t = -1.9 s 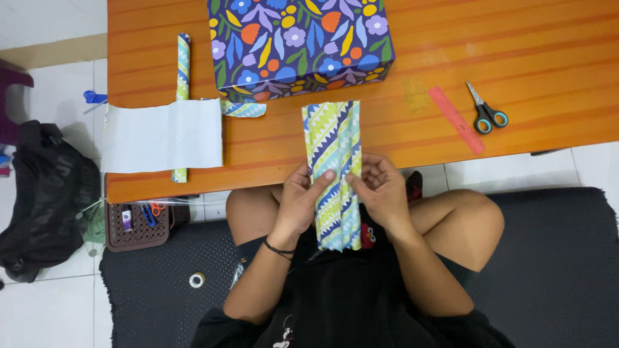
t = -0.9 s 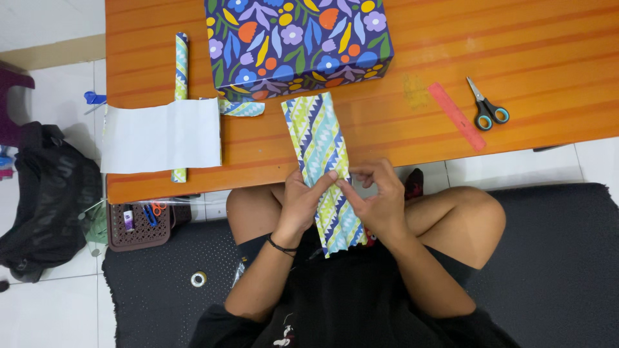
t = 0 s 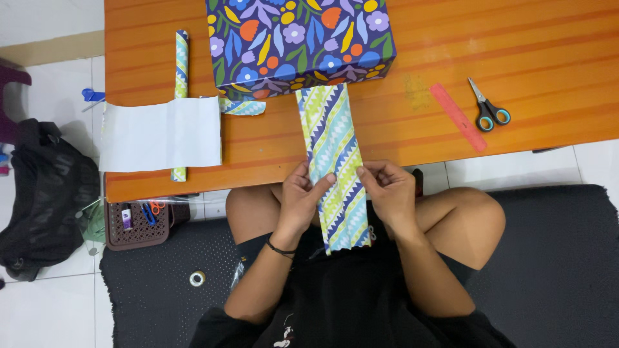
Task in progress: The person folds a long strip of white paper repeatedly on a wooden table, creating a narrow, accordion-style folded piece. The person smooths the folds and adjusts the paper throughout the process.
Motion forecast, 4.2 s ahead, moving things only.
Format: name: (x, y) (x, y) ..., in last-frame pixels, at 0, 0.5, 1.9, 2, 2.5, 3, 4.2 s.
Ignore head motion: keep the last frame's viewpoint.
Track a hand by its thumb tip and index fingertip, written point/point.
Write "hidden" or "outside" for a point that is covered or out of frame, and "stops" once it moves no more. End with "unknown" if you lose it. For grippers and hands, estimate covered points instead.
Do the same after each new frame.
zigzag-patterned wrapping paper strip: (334, 168) (335, 169) (319, 163) (320, 169) (313, 177) (324, 175) (350, 164)
left hand: (332, 176)/(330, 162) (330, 175)/(332, 161) (316, 175)/(318, 171) (315, 178)/(319, 172) (316, 173)/(312, 164) (327, 178)/(331, 171) (331, 199)/(332, 190)
right hand: (361, 169)/(360, 166) (356, 175)/(357, 157) (330, 181)/(334, 165) (335, 178)/(333, 173) (334, 183)/(330, 172) (334, 182)/(334, 171) (375, 130)/(376, 125)

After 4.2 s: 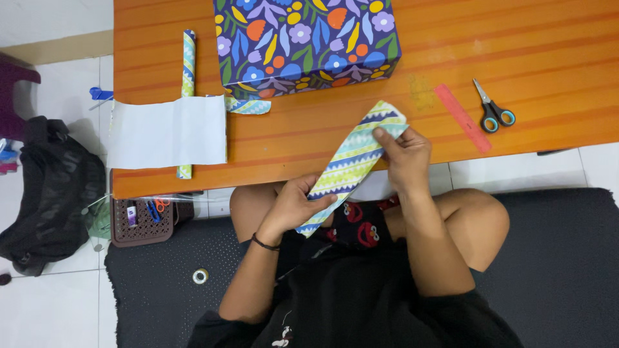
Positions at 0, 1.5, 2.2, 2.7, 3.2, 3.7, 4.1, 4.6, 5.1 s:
zigzag-patterned wrapping paper strip: (353, 164) (340, 129) (338, 132) (339, 133) (335, 144) stops
left hand: (334, 199)/(335, 190) (334, 187)/(327, 142) (303, 177)/(299, 162) (290, 174)/(293, 159) (284, 171)/(281, 159) (290, 171)/(292, 163) (285, 168)/(284, 160) (317, 165)/(312, 157) (313, 157)/(310, 154)
right hand: (378, 131)/(379, 126) (338, 169)/(331, 136) (375, 135)/(377, 107) (332, 167)/(326, 136) (328, 161)/(325, 143) (339, 164)/(339, 155) (345, 158)/(345, 154) (352, 161)/(353, 153) (356, 154)/(355, 149)

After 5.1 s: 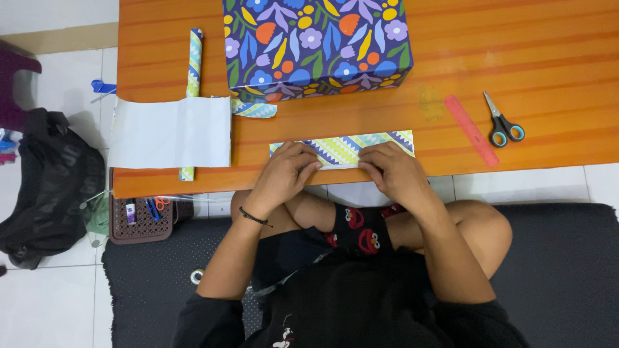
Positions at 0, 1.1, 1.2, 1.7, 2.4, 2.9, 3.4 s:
left hand: (319, 166)/(316, 163) (301, 168)/(293, 164) (300, 168)/(292, 164) (345, 188)/(344, 171) (340, 157)/(334, 139) (342, 164)/(334, 130) (327, 155)/(331, 144)
right hand: (362, 165)/(362, 160) (392, 161)/(392, 158) (394, 161)/(393, 156) (388, 167)/(391, 161) (340, 172)/(343, 138) (379, 155)/(385, 125) (376, 154)/(382, 125)

